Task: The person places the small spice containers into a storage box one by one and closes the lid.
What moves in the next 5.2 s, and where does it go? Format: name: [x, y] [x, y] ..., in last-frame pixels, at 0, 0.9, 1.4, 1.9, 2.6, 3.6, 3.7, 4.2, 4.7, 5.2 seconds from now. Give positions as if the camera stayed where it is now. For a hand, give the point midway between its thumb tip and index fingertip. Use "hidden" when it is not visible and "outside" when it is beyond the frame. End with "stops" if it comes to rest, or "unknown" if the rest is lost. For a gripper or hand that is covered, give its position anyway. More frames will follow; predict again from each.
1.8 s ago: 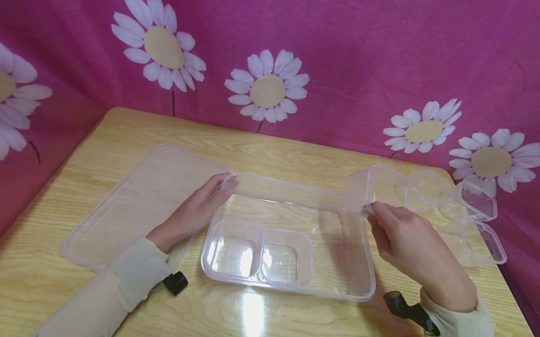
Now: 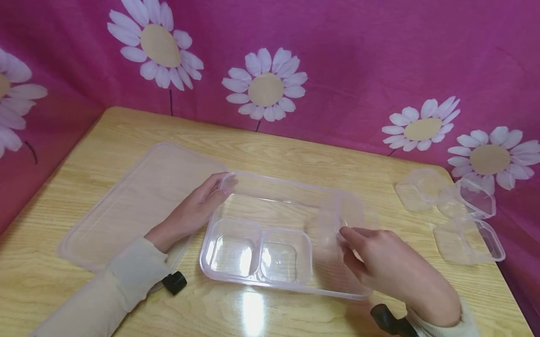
small clear plastic spice container: [337, 219] [333, 245] [335, 250] [334, 255] [336, 258] [337, 260] stops
right hand: [345, 249] [338, 267] [335, 276] [339, 282] [340, 286] [335, 286] [335, 286] [335, 285] [337, 258] [351, 233]

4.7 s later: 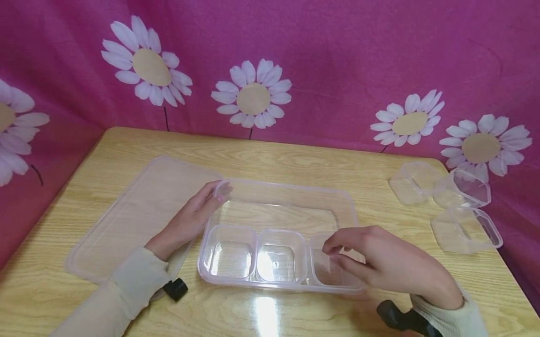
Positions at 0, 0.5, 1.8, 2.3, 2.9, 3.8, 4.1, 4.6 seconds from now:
right hand: [328, 255] [341, 229] [388, 178] [409, 174] [412, 177] [408, 179] [408, 186] [407, 189]

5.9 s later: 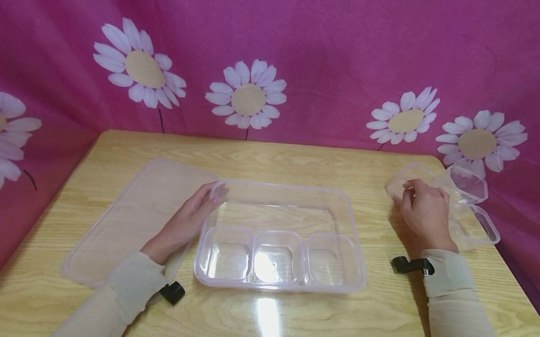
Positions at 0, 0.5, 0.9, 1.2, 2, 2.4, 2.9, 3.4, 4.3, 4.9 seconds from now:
small clear plastic spice container: [412, 184] [412, 185] [411, 184] [411, 184] [410, 184] [411, 185] [409, 184] [403, 181] [393, 169] [379, 166]
right hand: [404, 188] [403, 188] [403, 188] [404, 188] [403, 188] [402, 189] [402, 191] [400, 186] [386, 179] [374, 180]

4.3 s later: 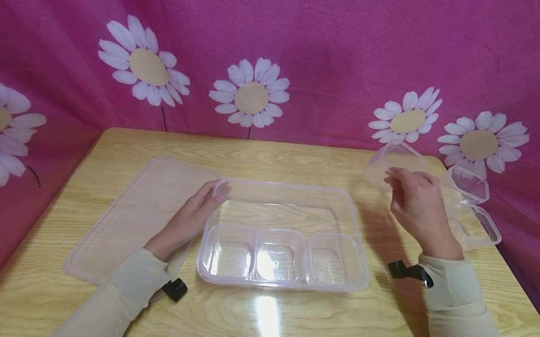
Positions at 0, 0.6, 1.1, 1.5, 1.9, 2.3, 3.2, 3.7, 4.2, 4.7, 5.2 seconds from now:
small clear plastic spice container: [396, 168] [382, 165] [371, 164] [351, 167] [337, 171] [321, 178] [294, 177] [267, 179] [246, 185] [241, 196] [243, 203]
right hand: [388, 178] [376, 180] [367, 184] [347, 189] [337, 195] [325, 199] [297, 194] [270, 195] [251, 206] [248, 214] [249, 219]

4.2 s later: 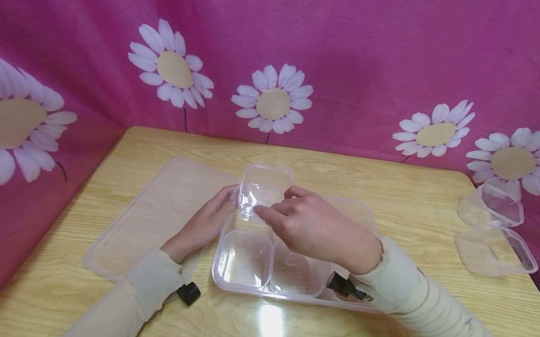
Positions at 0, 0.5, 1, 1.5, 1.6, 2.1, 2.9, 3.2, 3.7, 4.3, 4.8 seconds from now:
small clear plastic spice container: [266, 192] [261, 203] [262, 210] [264, 213] [264, 214] [257, 213] [255, 212] stops
right hand: [270, 214] [267, 222] [267, 226] [271, 234] [269, 233] [265, 230] [262, 227] stops

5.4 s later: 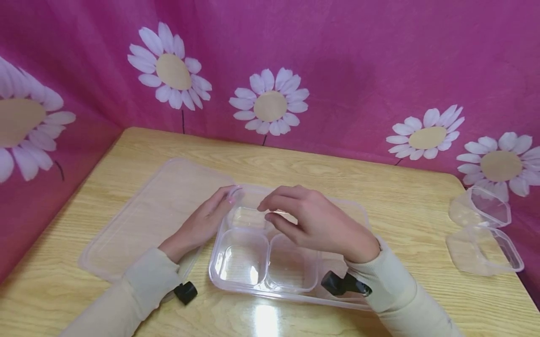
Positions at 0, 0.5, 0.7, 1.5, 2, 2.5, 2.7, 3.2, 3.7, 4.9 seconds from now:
right hand: [268, 214] [294, 213] [305, 212] [341, 197] [369, 189] [397, 194] [408, 197] [430, 207] [444, 210] [455, 218]

